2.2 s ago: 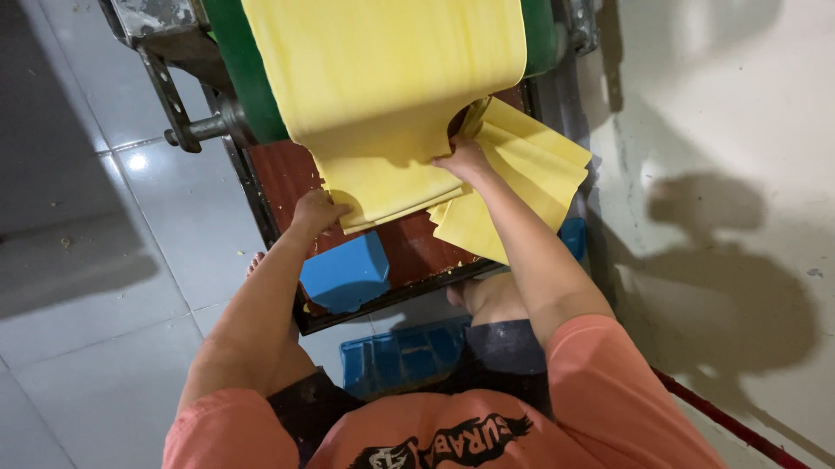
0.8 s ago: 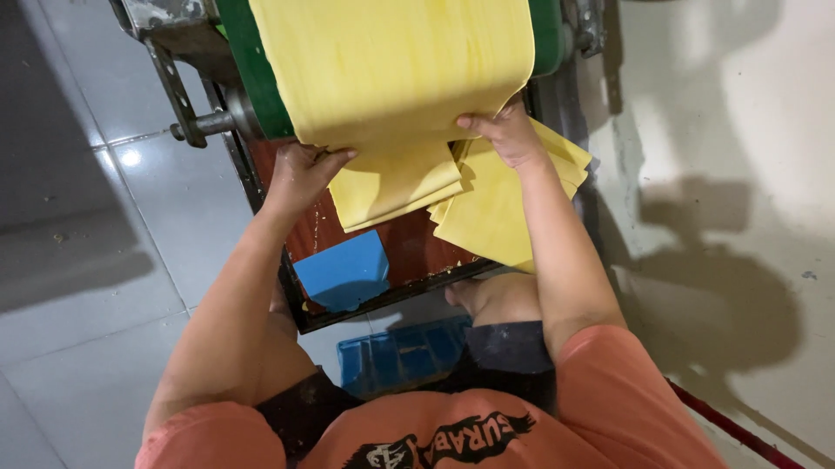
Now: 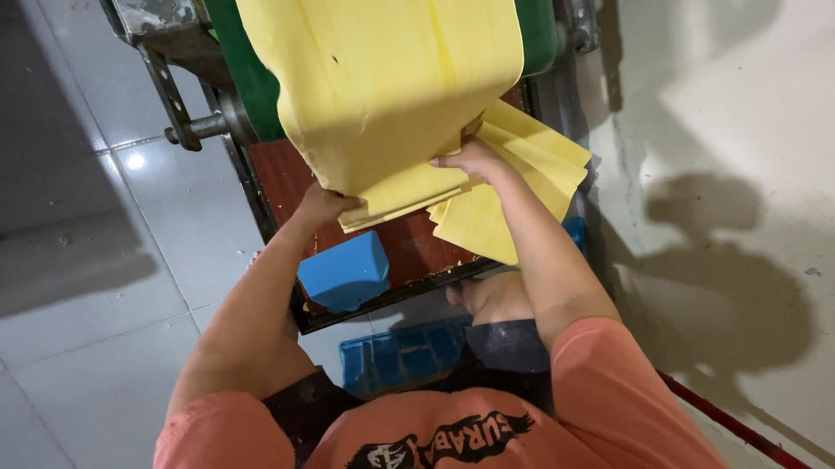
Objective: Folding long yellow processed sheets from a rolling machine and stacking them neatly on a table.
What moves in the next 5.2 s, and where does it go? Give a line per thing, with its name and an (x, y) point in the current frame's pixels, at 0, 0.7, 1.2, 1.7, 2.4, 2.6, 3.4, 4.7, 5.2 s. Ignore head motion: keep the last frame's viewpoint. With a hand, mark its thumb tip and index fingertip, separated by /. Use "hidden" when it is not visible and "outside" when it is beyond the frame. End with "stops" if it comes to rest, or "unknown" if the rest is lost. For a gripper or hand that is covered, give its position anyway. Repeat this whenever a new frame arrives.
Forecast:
left hand: (365, 207)/(348, 185) (359, 210)/(347, 211) (331, 184)/(283, 160) (379, 163)/(356, 131) (377, 196)/(366, 187) (380, 206)/(366, 199) (330, 180)/(322, 177) (351, 145)/(336, 116) (342, 151)/(330, 181)
right hand: (422, 167)/(450, 142) (424, 173)/(451, 157) (436, 141)/(463, 97) (449, 120)/(446, 116) (414, 163)/(444, 135) (417, 172)/(443, 141) (444, 135)/(462, 108) (470, 111)/(472, 93) (450, 132)/(453, 100)

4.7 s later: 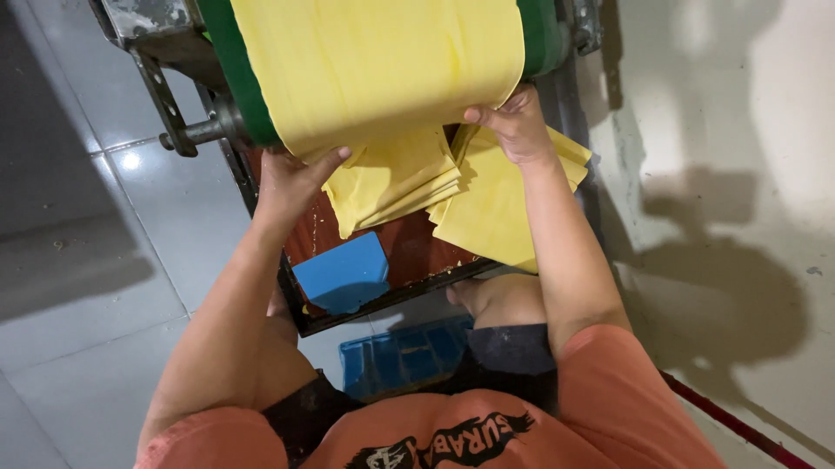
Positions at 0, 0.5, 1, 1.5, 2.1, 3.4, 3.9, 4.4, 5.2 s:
left hand: (346, 150)/(331, 120) (337, 155)/(326, 186) (350, 166)/(343, 167) (347, 191)/(338, 198) (339, 209)/(329, 198) (342, 157)/(341, 155) (348, 174)/(341, 181) (342, 194)/(335, 198) (339, 154)/(327, 173)
right hand: (466, 114)/(468, 95) (447, 134)/(450, 102) (425, 153)/(453, 138) (426, 170)/(446, 145) (434, 158)/(450, 139) (451, 137)/(454, 111) (433, 156)/(452, 135) (418, 169)/(445, 154) (476, 122)/(467, 94)

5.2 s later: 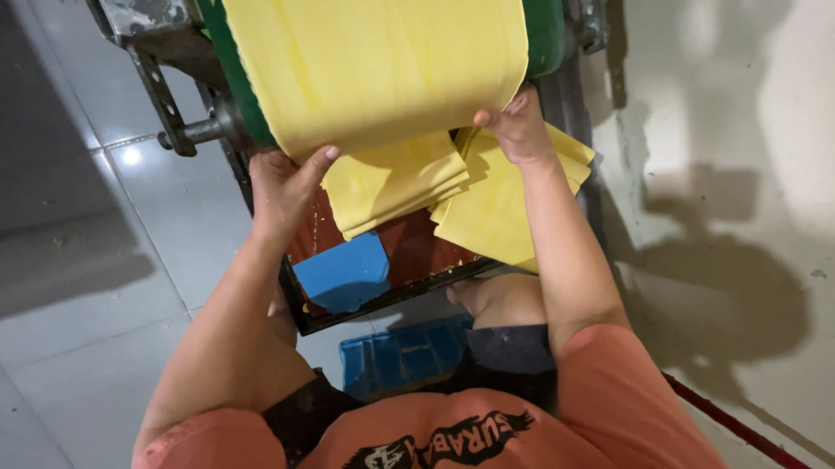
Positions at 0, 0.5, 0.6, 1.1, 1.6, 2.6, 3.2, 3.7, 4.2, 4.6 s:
long yellow dough sheet: (391, 120) (393, 123) (391, 134) (384, 180) (391, 194) (388, 270) outside hidden hidden hidden
left hand: (337, 149)/(325, 169) (353, 168)/(347, 167) (349, 174)/(342, 168) (348, 185)/(313, 189) (341, 153)/(332, 163) (354, 281)/(333, 289) outside unknown
right hand: (477, 117)/(468, 89) (457, 131)/(463, 97) (446, 145)/(450, 103) (432, 134)/(443, 131) (405, 129)/(421, 121) (417, 235)/(438, 227) outside/(312, 412) unknown

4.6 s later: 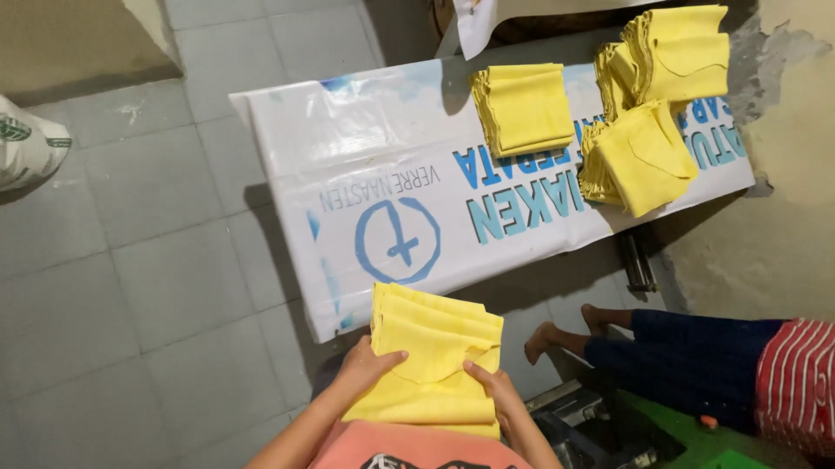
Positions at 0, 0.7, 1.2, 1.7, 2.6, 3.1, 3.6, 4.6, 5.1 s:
long yellow dough sheet: (433, 361) (544, 137) (534, 90) stops
left hand: (404, 354)/(382, 348) (546, 108)/(508, 96) (535, 113)/(525, 78) (475, 193)/(471, 171) outside outside outside outside outside
right hand: (464, 361)/(472, 362) (565, 159)/(562, 175) (530, 144)/(562, 116) (498, 183)/(497, 142) (414, 347)/(376, 330) (326, 387)/(303, 388) outside outside outside

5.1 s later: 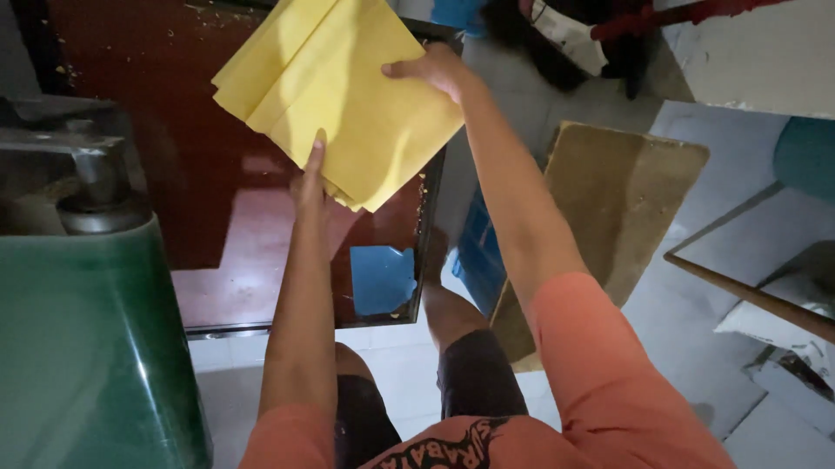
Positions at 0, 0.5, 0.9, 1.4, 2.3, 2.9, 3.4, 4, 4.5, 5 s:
folded yellow dough sheet stack: (339, 94) (385, 294) outside outside outside outside outside outside outside outside
left hand: (325, 137)/(329, 147) (344, 299)/(321, 297) outside outside outside outside outside outside outside outside
right hand: (382, 74)/(398, 72) (419, 282)/(436, 278) outside outside outside outside outside outside outside outside

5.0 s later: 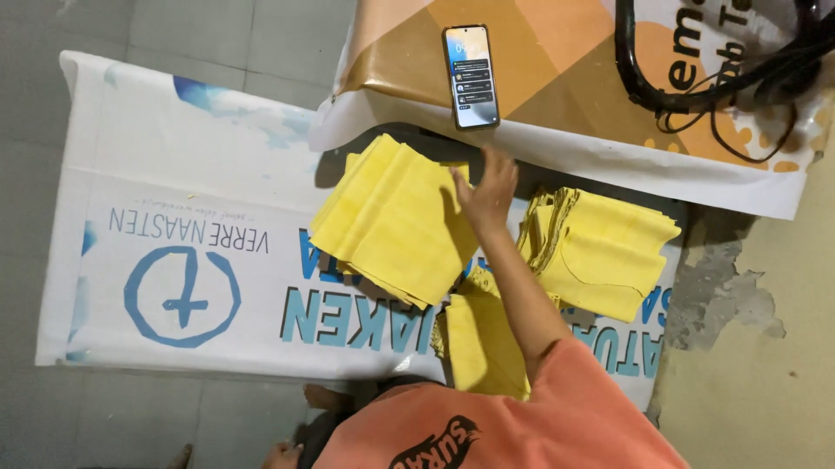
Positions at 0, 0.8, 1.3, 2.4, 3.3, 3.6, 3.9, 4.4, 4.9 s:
left hand: (307, 438)/(294, 443) (287, 432)/(279, 431) outside outside outside outside outside outside outside
right hand: (453, 169)/(483, 147) (349, 406)/(339, 385) (295, 325)/(300, 301) (83, 299)/(87, 284) outside outside outside outside outside

